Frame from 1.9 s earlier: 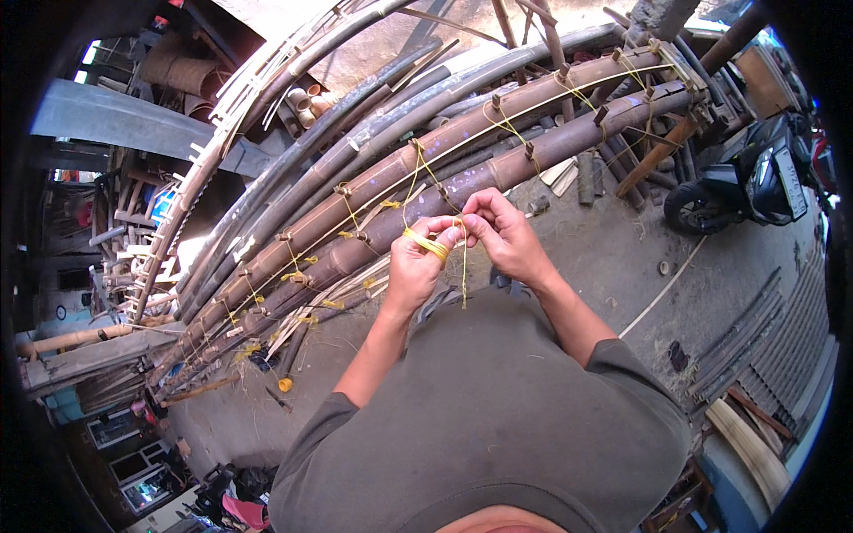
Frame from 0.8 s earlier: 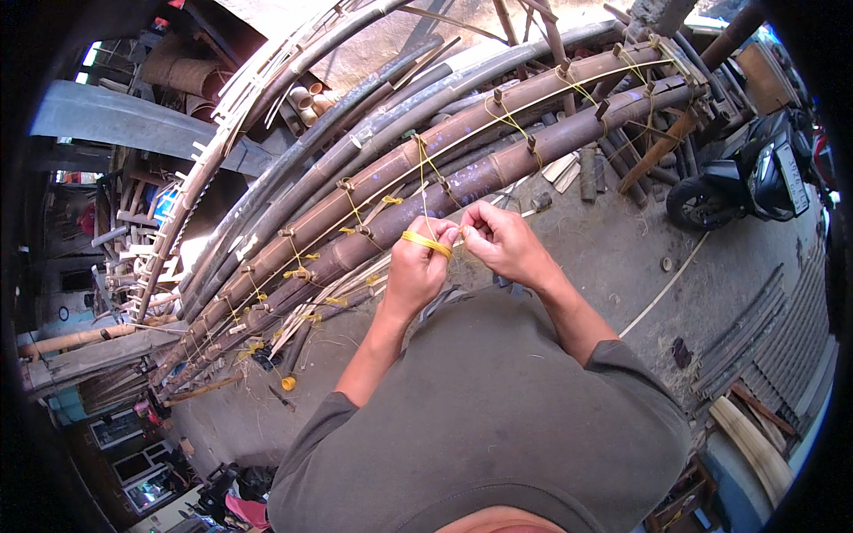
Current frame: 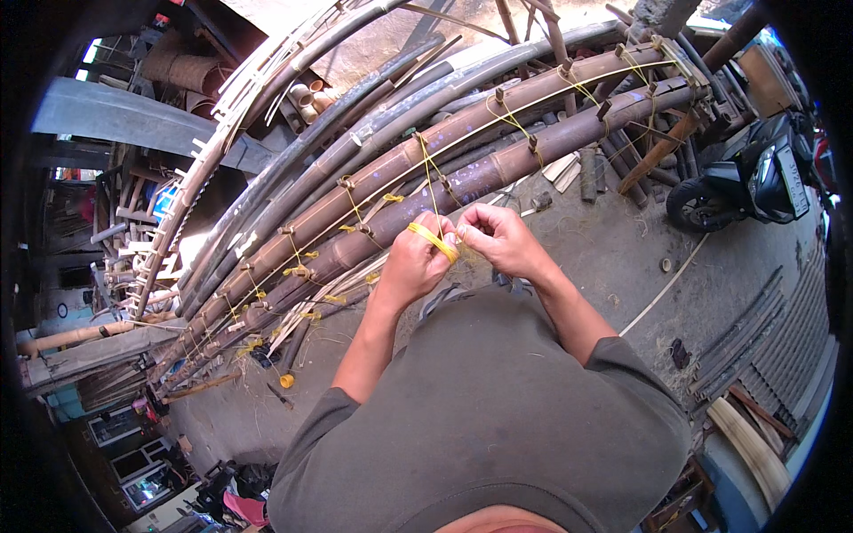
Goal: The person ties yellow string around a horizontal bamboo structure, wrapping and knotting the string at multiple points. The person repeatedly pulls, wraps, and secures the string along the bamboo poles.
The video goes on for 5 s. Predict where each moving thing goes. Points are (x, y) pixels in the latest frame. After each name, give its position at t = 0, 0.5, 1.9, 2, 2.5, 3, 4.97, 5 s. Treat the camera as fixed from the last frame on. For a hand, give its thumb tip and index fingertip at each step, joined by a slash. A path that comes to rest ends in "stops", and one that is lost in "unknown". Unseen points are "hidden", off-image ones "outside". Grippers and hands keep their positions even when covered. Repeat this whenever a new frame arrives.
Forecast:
yellow string: (433, 240) (433, 237) (434, 236) (433, 234) (421, 234) (441, 250) (418, 277) (419, 277)
left hand: (456, 240)/(447, 235) (449, 229)/(444, 231) (451, 228)/(446, 230) (448, 227)/(443, 229) (436, 225)/(435, 229) (462, 241)/(471, 226) (441, 270)/(447, 276) (442, 269)/(449, 273)
right hand: (460, 230)/(462, 234) (459, 227)/(465, 227) (472, 223)/(478, 218) (482, 209)/(488, 206) (459, 241)/(456, 232) (468, 241)/(440, 205) (554, 241)/(553, 218) (526, 250)/(520, 224)

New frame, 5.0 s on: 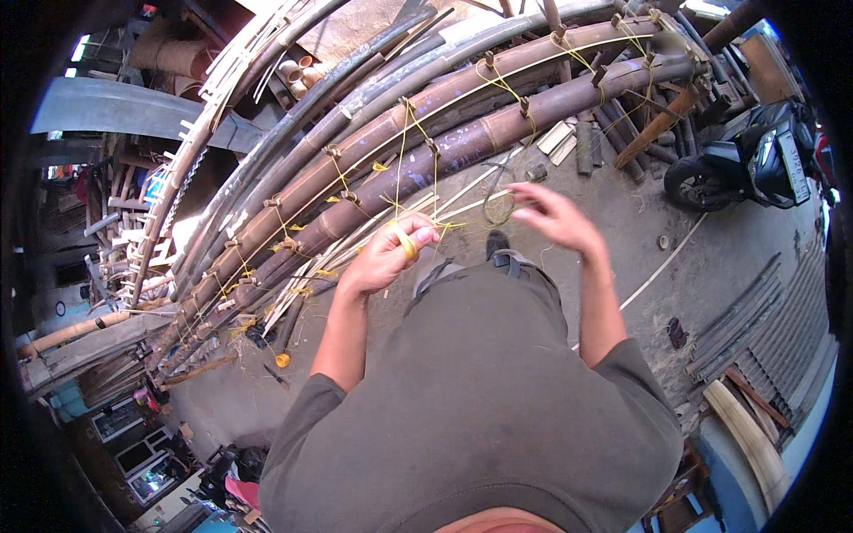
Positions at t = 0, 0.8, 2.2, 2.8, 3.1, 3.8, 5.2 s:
yellow string: (405, 243) (403, 236) (416, 216) (421, 214) (422, 216) (415, 210) (420, 216)
left hand: (429, 233)/(436, 239) (428, 224)/(433, 216) (436, 209)/(434, 211) (444, 209)/(436, 207) (444, 212)/(438, 210) (445, 201)/(445, 194) (438, 213)/(435, 208)
right hand: (518, 216)/(512, 189) (444, 212)/(434, 206) (444, 208)/(442, 205) (452, 208)/(453, 204) (452, 213)/(455, 204) (453, 204)/(459, 194) (448, 212)/(454, 206)

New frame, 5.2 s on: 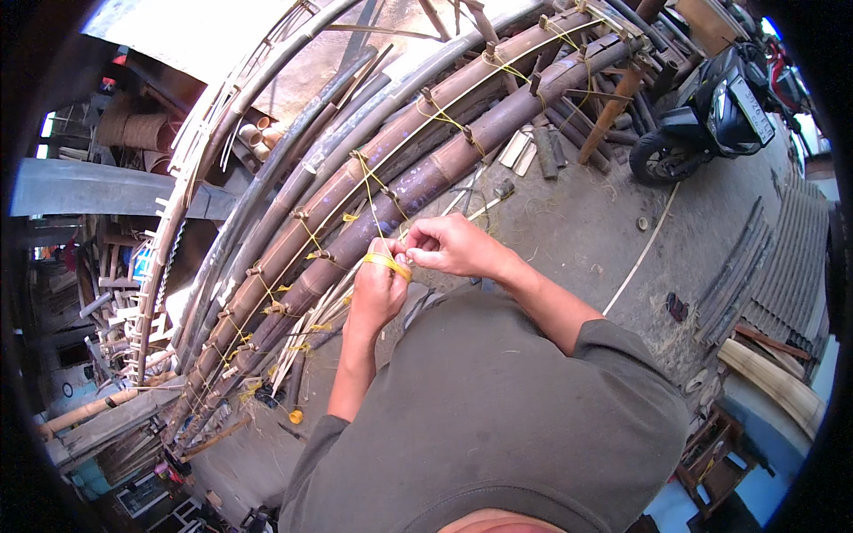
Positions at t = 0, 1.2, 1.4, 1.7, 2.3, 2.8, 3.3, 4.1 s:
yellow string: (388, 264) (375, 258) (371, 263) (382, 259) (385, 266) (367, 275) (392, 279) (366, 296)
left hand: (404, 256)/(401, 253) (388, 241)/(394, 244) (387, 243)/(390, 247) (394, 245)/(398, 250) (398, 248)/(402, 248) (368, 253)/(381, 239) (409, 278)/(409, 278) (377, 276)/(405, 285)
right hand: (413, 255)/(418, 248) (399, 253)/(407, 242) (398, 251)/(399, 246) (407, 243)/(402, 248) (416, 229)/(407, 244) (408, 260)/(404, 259) (542, 155)/(539, 168) (558, 206)/(570, 197)

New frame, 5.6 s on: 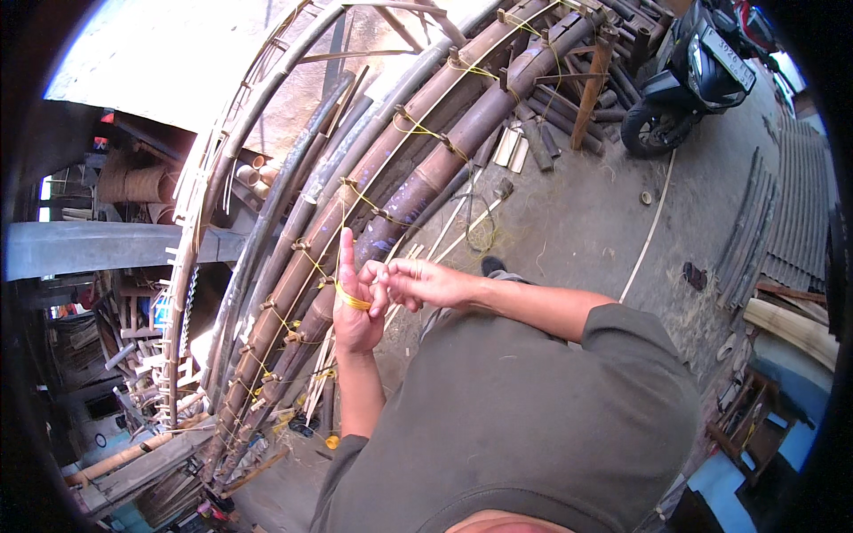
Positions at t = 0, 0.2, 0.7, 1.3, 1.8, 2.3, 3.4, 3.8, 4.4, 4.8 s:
yellow string: (353, 298) (357, 308) (379, 296) (385, 328) (376, 346) (321, 294) (345, 285) (366, 298) (335, 301) (311, 304)
left hand: (337, 269)/(354, 236) (340, 275)/(377, 249) (390, 276)/(376, 248) (378, 303)/(405, 302) (363, 327)/(373, 325) (334, 300)/(341, 280) (351, 282)/(353, 272) (341, 287)/(342, 273) (359, 285)/(354, 274) (313, 300)/(318, 290)
right hand: (390, 281)/(387, 294) (421, 298)/(438, 309) (417, 302)/(415, 299) (399, 304)/(393, 307) (381, 326)/(361, 316) (337, 291)/(344, 296) (308, 324)/(316, 322) (291, 329)/(291, 325) (311, 325)/(309, 320) (311, 279)/(315, 273)

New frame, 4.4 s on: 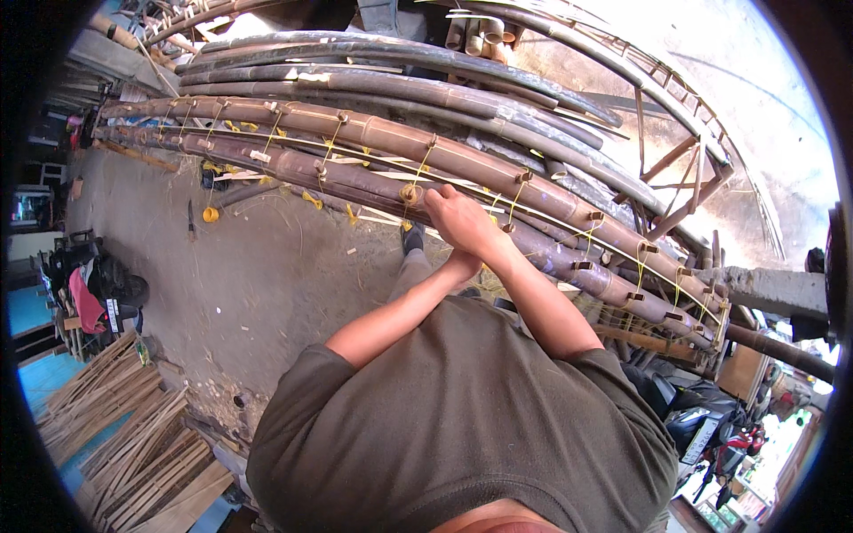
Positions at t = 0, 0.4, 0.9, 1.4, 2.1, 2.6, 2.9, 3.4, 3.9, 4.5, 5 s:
yellow string: (490, 242) (494, 228) (590, 261) (615, 281) (620, 256) (586, 333) (599, 316) (658, 157) (557, 293) (516, 359) (489, 379)
left hand: (486, 238)/(488, 223) (493, 223)/(508, 228) (568, 267)/(568, 263) (596, 280)/(591, 288) (594, 250)/(586, 263) (577, 314)/(560, 318) (592, 300)/(575, 309) (630, 143)/(613, 142) (528, 265)/(530, 261) (518, 371)/(514, 376) (516, 388)/(517, 365)
right hand: (434, 208)/(438, 202) (532, 230)/(536, 229) (572, 287)/(604, 244) (641, 286)/(625, 283) (625, 295)/(586, 275) (627, 277)/(594, 265) (639, 279)/(610, 270) (587, 291)/(595, 278) (541, 313)/(530, 316) (497, 398)/(490, 405) (522, 394)/(512, 393)

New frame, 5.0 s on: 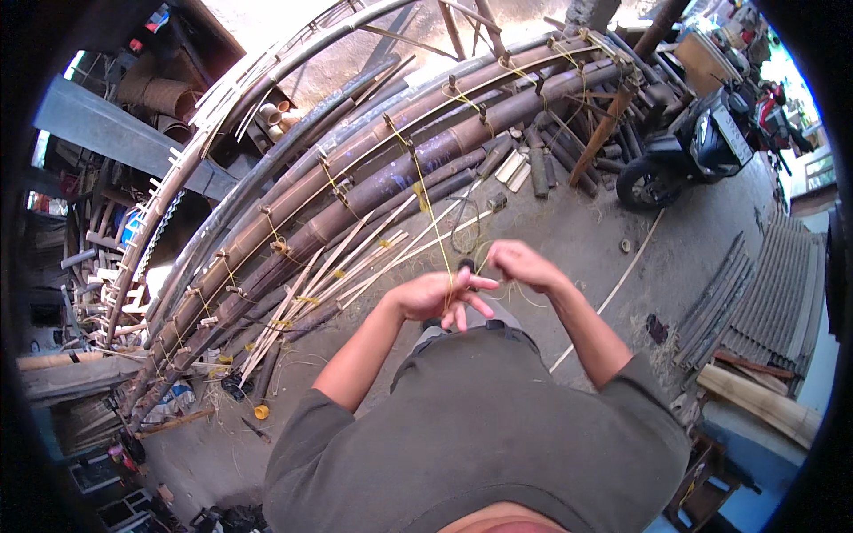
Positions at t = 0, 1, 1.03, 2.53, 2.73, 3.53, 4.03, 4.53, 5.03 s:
yellow string: (449, 289) (426, 271) (419, 269) (403, 292) (402, 293) (390, 274) (351, 233) (372, 256) (371, 256)
left hand: (463, 269)/(469, 258) (439, 263)/(453, 258) (433, 252)/(452, 247) (410, 259)/(447, 298) (405, 266)/(442, 288) (375, 258)/(390, 257) (354, 233)/(362, 221) (357, 245)/(367, 243) (352, 240)/(363, 231)
right hand: (489, 270)/(482, 279) (472, 280)/(472, 293) (471, 284)/(471, 296) (427, 278)/(427, 274) (415, 281)/(419, 277) (406, 259)/(404, 249) (367, 229)/(371, 238) (300, 230)/(307, 227) (285, 235)/(287, 230)

